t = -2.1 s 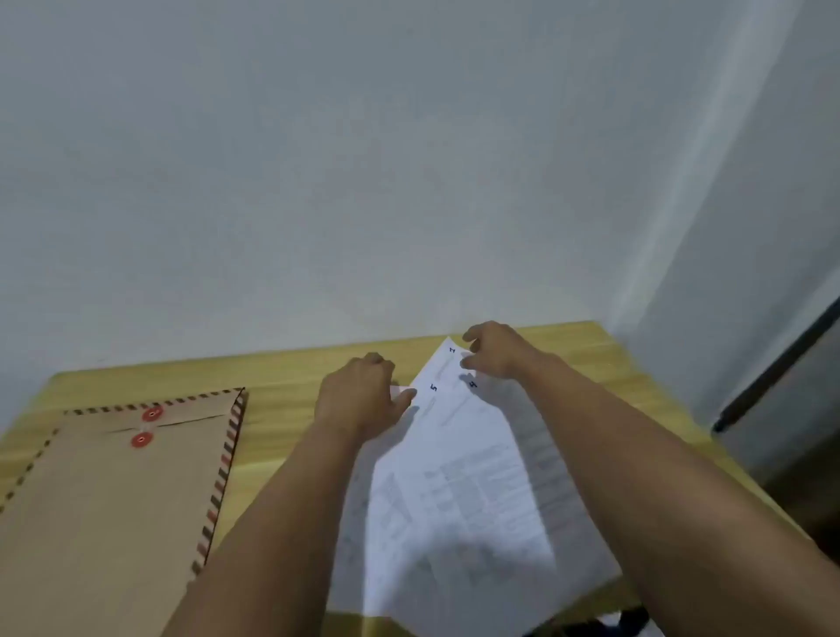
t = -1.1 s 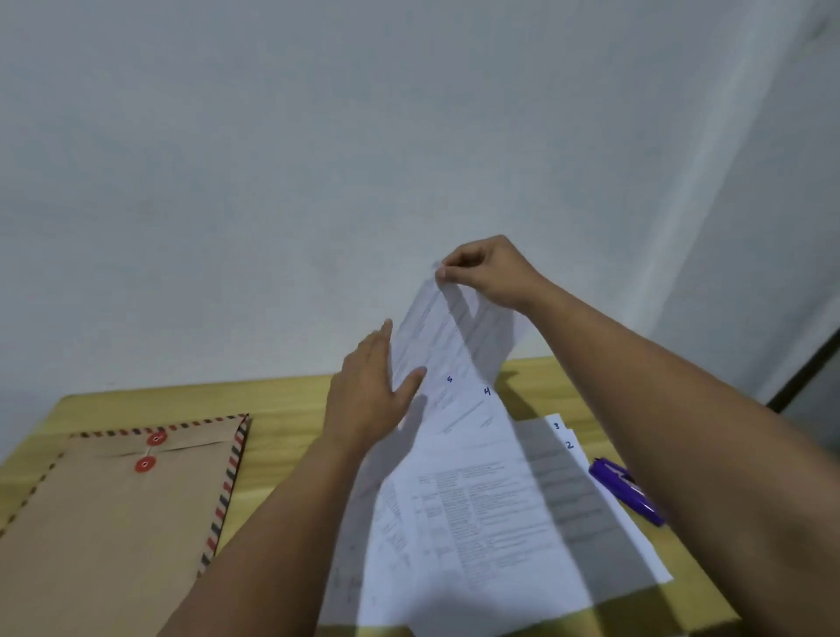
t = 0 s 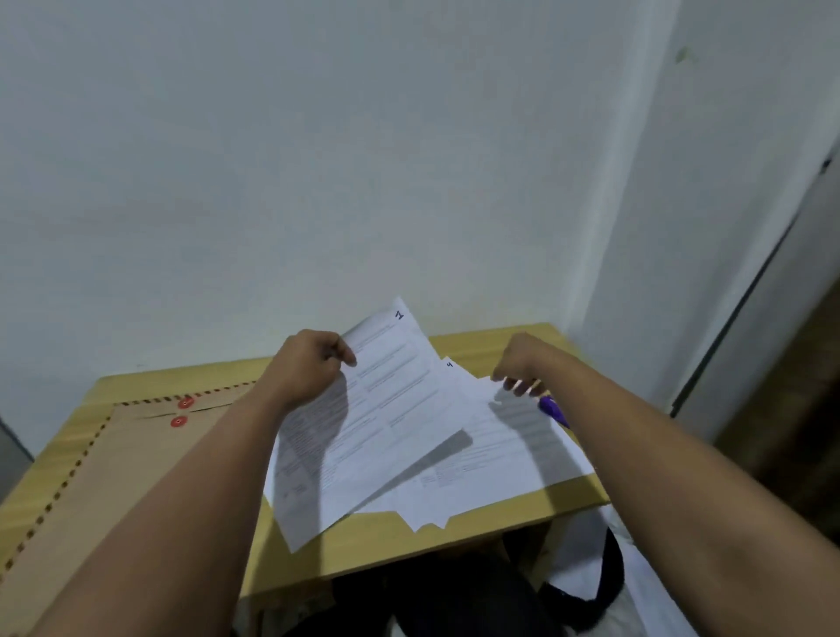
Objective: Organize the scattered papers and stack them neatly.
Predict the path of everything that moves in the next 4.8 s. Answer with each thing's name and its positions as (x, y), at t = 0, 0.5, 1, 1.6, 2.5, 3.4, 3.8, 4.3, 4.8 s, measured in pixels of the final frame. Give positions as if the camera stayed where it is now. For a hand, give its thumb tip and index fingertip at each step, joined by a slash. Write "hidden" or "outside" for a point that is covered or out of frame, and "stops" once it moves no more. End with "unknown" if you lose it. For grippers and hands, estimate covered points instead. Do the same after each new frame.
printed sheet numbered 1 (top of the paper stack): (364, 420) (388, 439) (386, 441) (387, 445) (389, 403) (367, 422) (358, 432) (385, 433) (402, 416)
printed sheet numbered 2: (496, 457) (486, 456) (490, 456) (496, 454) (419, 390) hidden hidden hidden hidden
printed sheet numbered 3: (490, 393) (490, 393) (490, 393) (490, 393) (490, 393) (490, 393) (490, 393) (499, 445) (452, 395)
left hand: (325, 360)/(352, 364) (351, 385)/(378, 390) (348, 384)/(374, 391) (349, 385)/(376, 393) (338, 343)/(366, 344) (327, 343)/(356, 335) (333, 371)/(344, 352) (360, 383)/(380, 375) (374, 348)/(397, 348)
right hand: (496, 379)/(506, 382) (512, 409)/(539, 407) (536, 406)/(539, 408) (509, 419)/(527, 415) (446, 290)/(436, 296) (415, 308)/(404, 286) (514, 383)/(516, 383) (517, 388)/(519, 386) (446, 307)/(442, 314)

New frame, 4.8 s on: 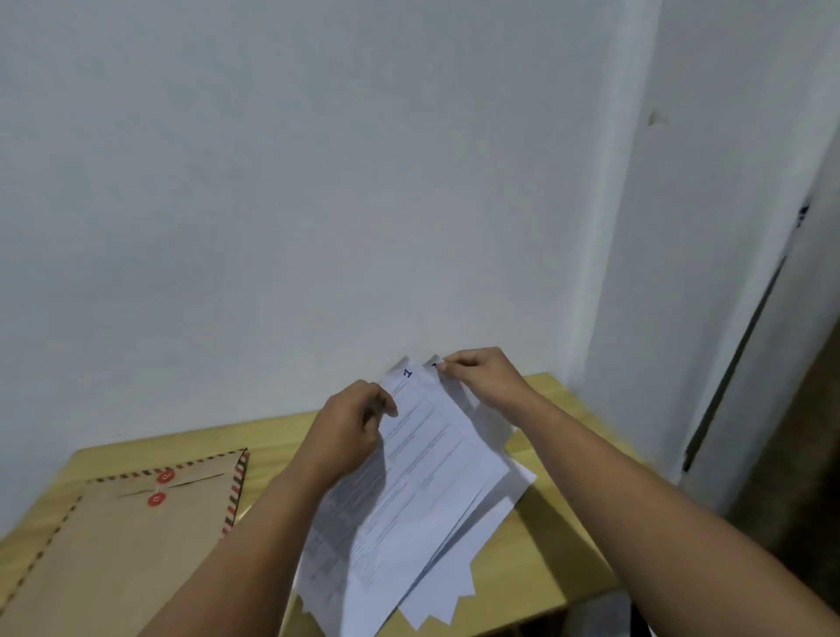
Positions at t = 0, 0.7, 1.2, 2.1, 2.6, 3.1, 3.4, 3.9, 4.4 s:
printed sheet numbered 1 (top of the paper stack): (398, 496) (394, 487) (405, 519) (390, 511) (378, 485) (379, 514) (388, 526) (387, 520) (369, 476)
printed sheet numbered 4: (479, 525) (479, 525) (481, 476) (444, 429) hidden hidden hidden hidden hidden
printed sheet numbered 5: hidden hidden hidden hidden hidden hidden (428, 446) (438, 462) (423, 417)
left hand: (368, 415)/(392, 415) (346, 397)/(373, 387) (366, 452)/(394, 428) (348, 440)/(376, 415) (326, 405)/(354, 369) (337, 439)/(360, 436) (338, 473)/(361, 469) (335, 476)/(357, 468) (317, 410)/(337, 408)
right hand: (443, 368)/(439, 375) (426, 376)/(426, 352) (451, 421)/(447, 410) (446, 397)/(446, 395) (421, 374)/(418, 360) (435, 411)/(435, 400) (426, 448)/(437, 421) (433, 433)/(436, 434) (417, 363)/(413, 363)

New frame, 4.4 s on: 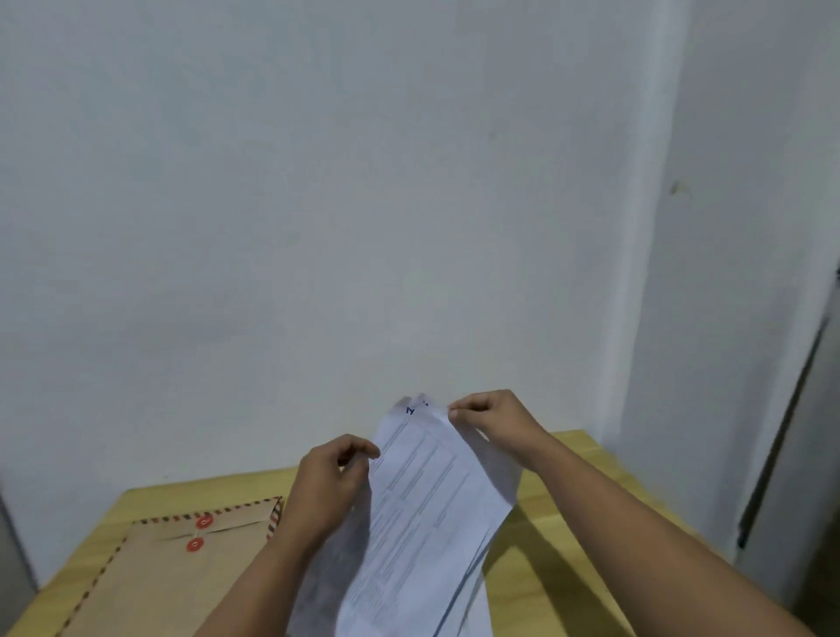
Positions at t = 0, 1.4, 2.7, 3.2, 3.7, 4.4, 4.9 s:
printed sheet numbered 1 (top of the paper stack): (407, 532) (371, 590) (401, 521) (416, 519) (446, 519) (413, 518) (428, 477)
printed sheet numbered 6: (385, 495) (385, 495) (472, 573) hidden hidden hidden hidden
left hand: (358, 461)/(378, 460) (330, 523)/(342, 515) (339, 436)/(358, 434) (350, 432)/(370, 430) (386, 433)/(402, 435) (362, 437)/(381, 435) (369, 438)/(386, 430)
right hand: (453, 417)/(449, 417) (409, 520)/(409, 485) (430, 388)/(445, 429) (445, 385)/(423, 401) (455, 392)/(438, 413) (473, 428)/(458, 406) (511, 430)/(530, 406)

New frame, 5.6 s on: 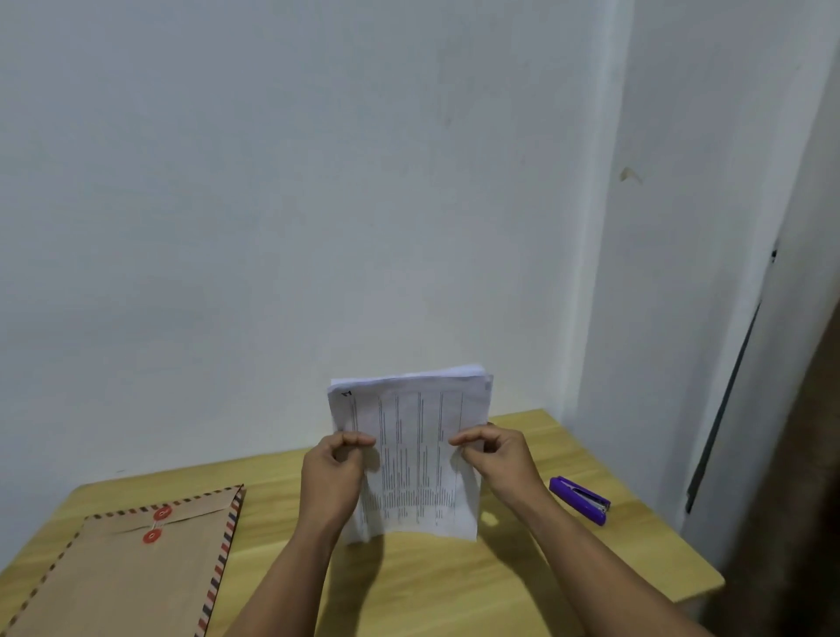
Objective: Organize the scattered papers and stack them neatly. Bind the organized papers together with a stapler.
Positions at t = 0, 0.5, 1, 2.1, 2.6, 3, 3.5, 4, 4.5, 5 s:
printed sheet numbered 1 (top of the paper stack): (412, 457) (371, 492) (375, 541) (377, 581) (377, 581) (377, 581) (377, 581) (378, 579) (408, 579) (407, 577)
purple stapler: (580, 499) (580, 499) (580, 499) (478, 475) (463, 481) (454, 486) (449, 482) (453, 480) (476, 485) (475, 486)
left hand: (352, 454)/(370, 443) (333, 424)/(349, 429) (381, 472)/(387, 480) (401, 520)/(404, 492) (410, 520)/(403, 487) (412, 520)/(408, 492) (412, 520)/(408, 491) (414, 520)/(410, 489) (443, 521)/(437, 494) (444, 521)/(438, 495)
right hand: (467, 453)/(451, 443) (467, 418)/(456, 412) (453, 483)/(446, 481) (477, 494)/(497, 478) (459, 505)/(459, 494) (455, 510)/(453, 499) (450, 501)/(448, 495) (450, 500)/(449, 492) (480, 502)/(471, 495) (465, 506)/(492, 506)

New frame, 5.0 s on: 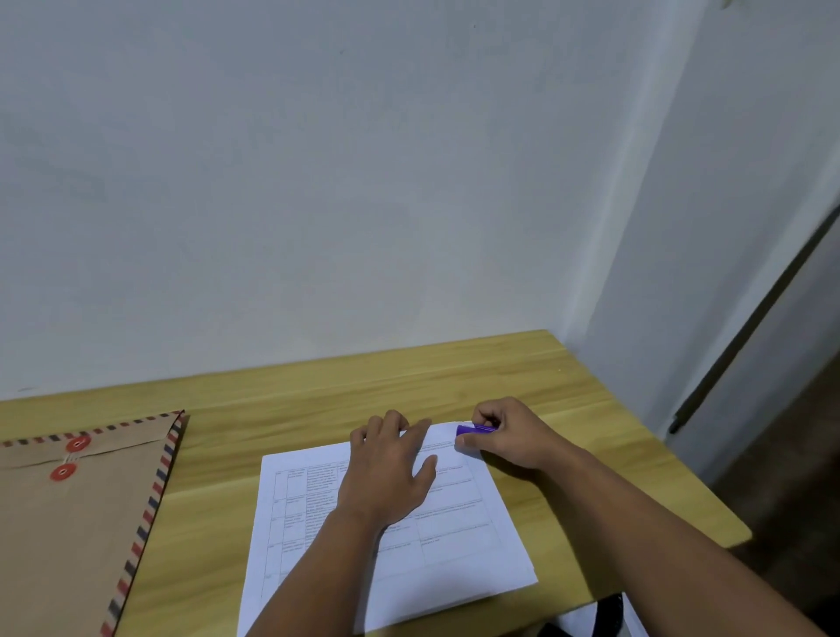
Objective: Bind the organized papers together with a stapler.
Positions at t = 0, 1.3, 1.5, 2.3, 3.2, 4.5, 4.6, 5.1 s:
purple stapler: (478, 432) (474, 426) (473, 425) (473, 421) (473, 419) (508, 430) (509, 429) hidden
left hand: (432, 459)/(425, 428) (430, 454)/(422, 426) (428, 453)/(419, 427) (425, 452)/(418, 426) (421, 449)/(413, 432) (405, 446)/(416, 424) (408, 446)/(419, 426) (377, 432)/(382, 416)
right hand: (457, 444)/(489, 443) (437, 412)/(471, 414) (443, 442)/(469, 423) (472, 429)/(475, 417) (476, 432)/(476, 424) (500, 396)/(499, 392) (495, 400)/(510, 384) (456, 402)/(459, 380)

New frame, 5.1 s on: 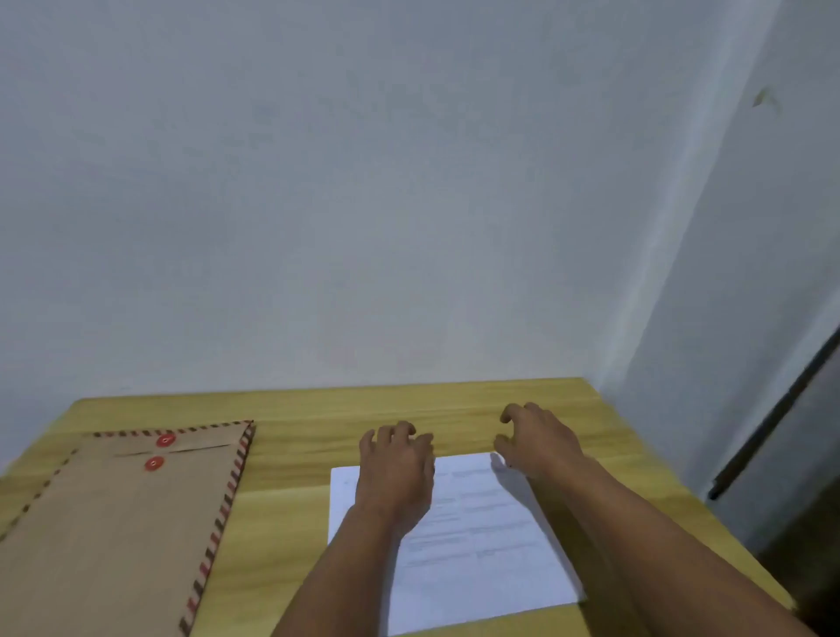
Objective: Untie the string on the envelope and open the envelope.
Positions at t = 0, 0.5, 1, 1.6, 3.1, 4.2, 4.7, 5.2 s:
thin white envelope string: (160, 452) (160, 452) (164, 455) (152, 459) (160, 436) (152, 434) (183, 453) (138, 435)
left hand: (427, 459)/(431, 445) (128, 464)/(134, 442) (112, 471)/(112, 442) (99, 475)/(99, 445) (100, 480)/(108, 448) (143, 488)/(111, 450) (147, 495)/(109, 450) (148, 497)/(111, 448)
right hand: (501, 438)/(504, 418) (241, 433)/(246, 423) (156, 447)/(173, 445) (165, 475)/(181, 459) (171, 409)/(167, 421) (151, 404)/(149, 415) (204, 452)/(211, 453) (125, 419)/(126, 427)

